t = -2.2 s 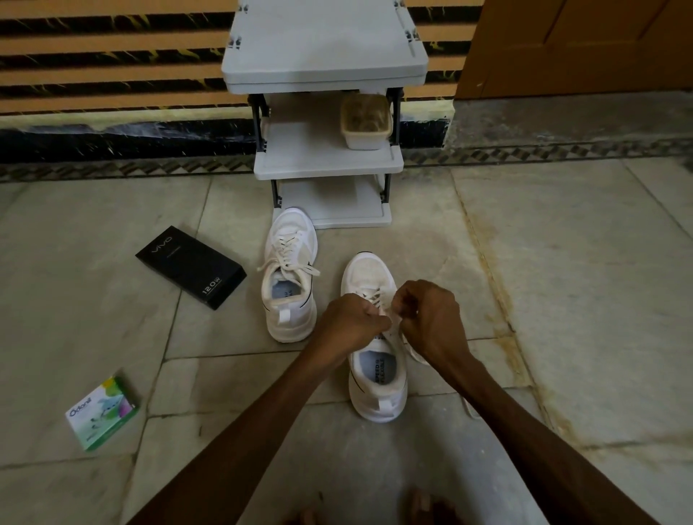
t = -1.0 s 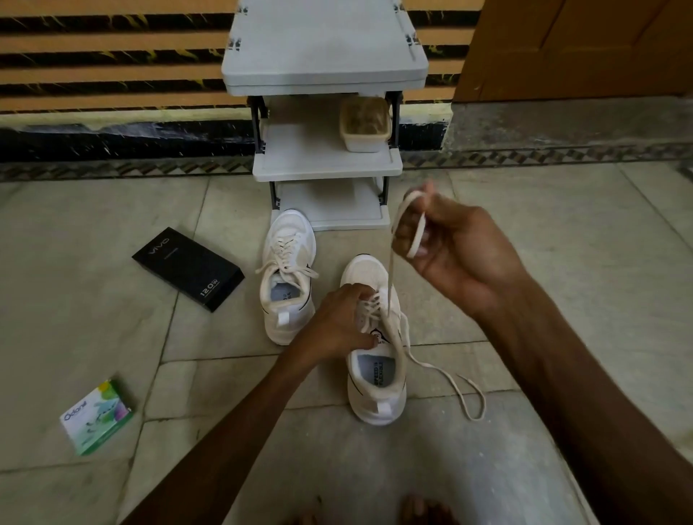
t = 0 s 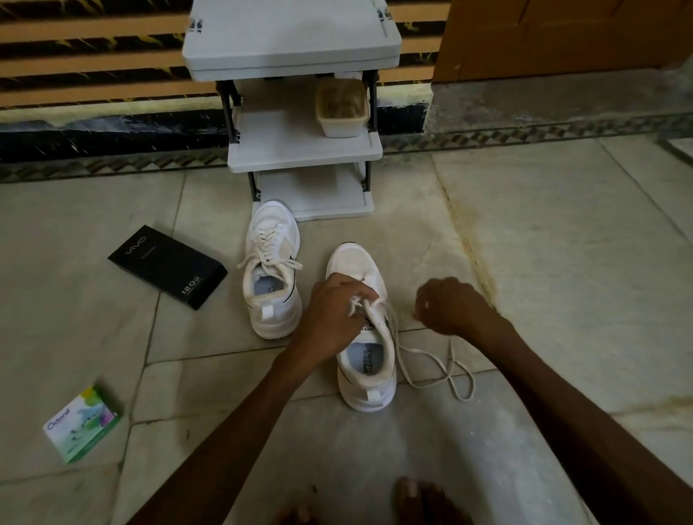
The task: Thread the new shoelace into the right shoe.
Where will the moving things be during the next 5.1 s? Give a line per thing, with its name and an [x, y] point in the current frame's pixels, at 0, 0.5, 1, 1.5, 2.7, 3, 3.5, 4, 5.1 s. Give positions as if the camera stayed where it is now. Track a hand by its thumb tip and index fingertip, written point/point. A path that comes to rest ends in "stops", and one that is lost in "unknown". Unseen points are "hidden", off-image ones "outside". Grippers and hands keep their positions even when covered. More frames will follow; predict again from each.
white sneaker: [363, 329] [365, 328] [361, 327] [361, 327] [345, 329] [344, 329] [358, 329] [357, 328] [352, 327]
white shoelace: [383, 312] [387, 318] [365, 285] [380, 281] [357, 292] [358, 292] [360, 293] [358, 292] [344, 291]
left hand: [361, 314]/[380, 299] [357, 307]/[386, 305] [380, 236]/[380, 242] [352, 242]/[355, 226] [334, 314]/[341, 308] [329, 305]/[342, 307] [345, 309]/[345, 309] [344, 308]/[345, 308] [318, 233]/[317, 227]
right hand: [417, 309]/[424, 306] [386, 304]/[391, 319] [418, 237]/[431, 258] [373, 306]/[375, 305] [352, 314]/[365, 315] [354, 301]/[362, 309] [349, 315]/[357, 307] [354, 308]/[365, 311] [357, 320]/[360, 310]

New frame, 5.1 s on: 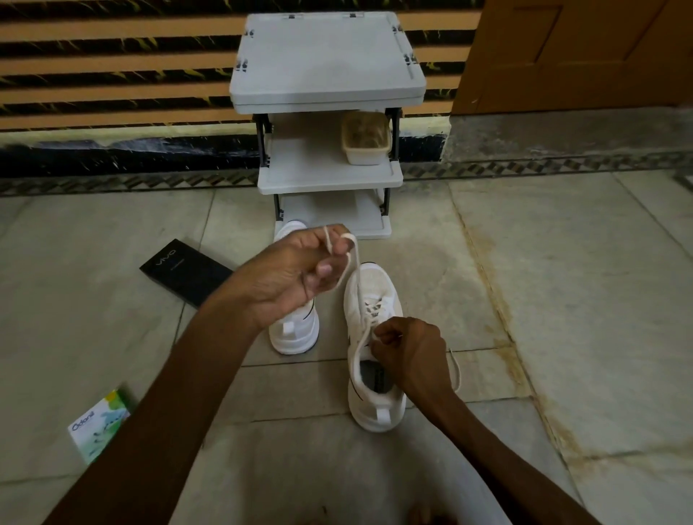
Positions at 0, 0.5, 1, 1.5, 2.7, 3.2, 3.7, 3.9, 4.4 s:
white sneaker: [370, 346] [376, 347] [384, 353] [386, 366] [383, 350] [385, 352] [386, 348] [384, 345] [379, 346]
white shoelace: [365, 312] [383, 324] [391, 331] [391, 334] [390, 323] [385, 325] [398, 323] [384, 322] [383, 325]
left hand: [345, 256]/[347, 251] [374, 320]/[380, 325] [378, 321]/[374, 328] [380, 330]/[378, 321] [379, 337]/[386, 338] [378, 335]/[379, 345] [387, 341]/[385, 330] [378, 320]/[380, 310] [376, 340]/[378, 315]
right hand: [374, 340]/[376, 330] [390, 331]/[392, 341] [398, 337]/[394, 336] [398, 342]/[387, 329] [425, 324]/[415, 321] [396, 331]/[392, 333] [450, 274]/[447, 268] [402, 318]/[401, 321] [415, 287]/[408, 302]

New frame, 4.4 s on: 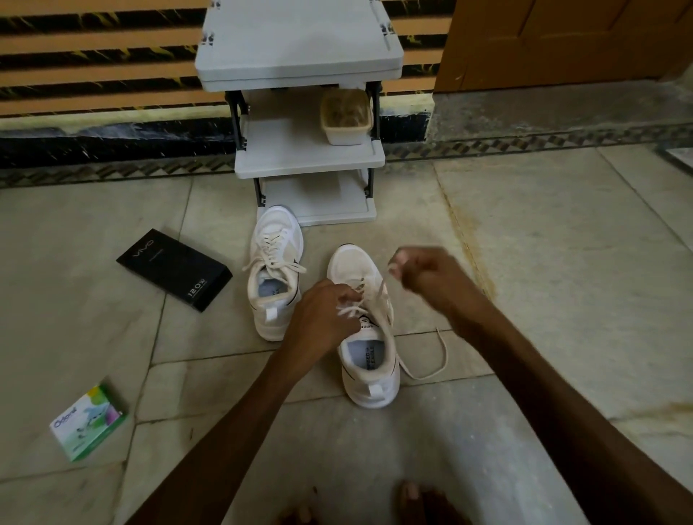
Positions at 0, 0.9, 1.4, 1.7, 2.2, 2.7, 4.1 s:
white shoelace: [367, 306] [382, 309] [387, 283] [378, 285] [365, 300] [359, 295] [354, 300]
left hand: [362, 323]/[362, 298] [364, 317]/[367, 307] [392, 288]/[388, 295] [366, 220]/[374, 219] [359, 312]/[351, 309] [348, 318]/[350, 313] [289, 242]/[290, 251]
right hand: [398, 266]/[390, 282] [409, 304]/[400, 294] [386, 255]/[408, 283] [412, 322]/[422, 331] [376, 314]/[377, 309] [362, 307]/[367, 307] [359, 317]/[373, 297]

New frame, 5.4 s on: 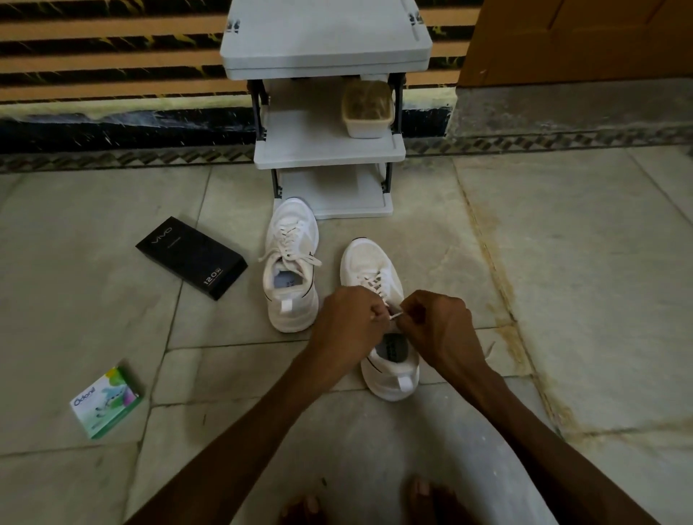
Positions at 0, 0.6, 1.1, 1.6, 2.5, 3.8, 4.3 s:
white sneaker: [388, 328] [394, 327] [396, 327] [402, 329] [389, 321] stops
white shoelace: [388, 308] [396, 308] [396, 310] [397, 305] [405, 312] [397, 306] [394, 305]
left hand: [381, 313]/[387, 324] [389, 310]/[386, 314] [394, 315]/[391, 315] [395, 306]/[394, 311] [377, 311]/[397, 297] [373, 315]/[387, 294] [377, 312]/[387, 289]
right hand: [400, 315]/[404, 314] [409, 312]/[407, 312] [406, 312]/[406, 310] [408, 313]/[403, 308] [447, 262]/[443, 272] [416, 310]/[420, 322] [425, 280]/[437, 298]

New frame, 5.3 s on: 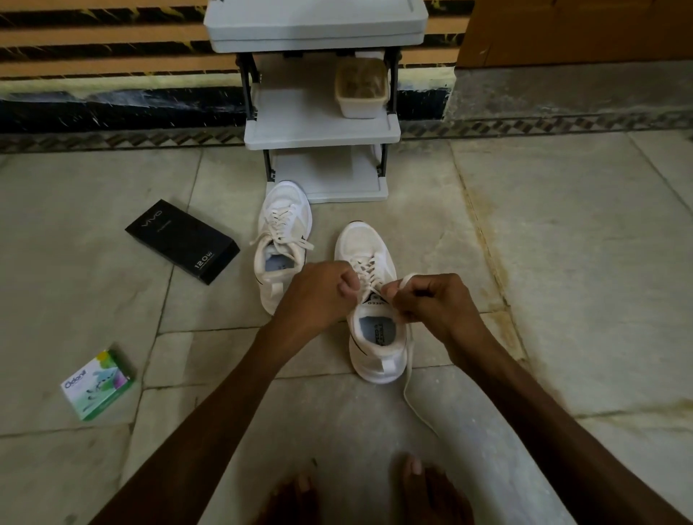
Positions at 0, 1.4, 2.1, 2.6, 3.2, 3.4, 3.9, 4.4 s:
white shoelace: [371, 285] [367, 285] [365, 279] [363, 276] [358, 270] [342, 277] [362, 286] [361, 285]
left hand: [350, 291]/[356, 290] [359, 306]/[356, 298] [347, 299]/[354, 303] [349, 300]/[353, 304] [336, 280]/[340, 282] [252, 181]/[259, 180] [338, 296]/[336, 307] [319, 249]/[324, 242]
right hand: [390, 289]/[388, 298] [379, 304]/[379, 306] [369, 304]/[371, 302] [360, 302]/[366, 302] [364, 319]/[354, 288] [360, 322]/[351, 285] [367, 319]/[378, 275] [382, 310]/[386, 288]

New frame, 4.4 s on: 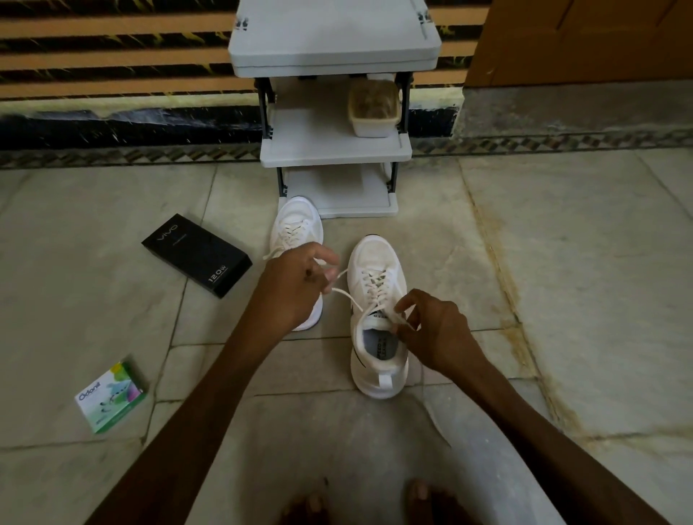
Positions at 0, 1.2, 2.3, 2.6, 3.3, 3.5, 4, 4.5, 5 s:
white shoelace: [374, 302] [384, 301] [393, 284] [400, 284] [420, 280] [420, 276] [420, 272] [408, 278] [385, 296]
left hand: [334, 266]/[339, 259] [370, 312]/[365, 295] [413, 170]/[408, 166] [417, 155]/[415, 153] [468, 142]/[467, 136] [470, 140]/[468, 133] [448, 136]/[450, 131] [414, 165]/[415, 156] [379, 304]/[364, 297]
right hand: [394, 327]/[397, 305] [418, 307]/[429, 320] [449, 194]/[435, 165] [468, 157]/[445, 163] [505, 137]/[489, 132] [497, 134]/[483, 126] [479, 133]/[471, 123] [454, 151]/[441, 151] [424, 290]/[437, 313]

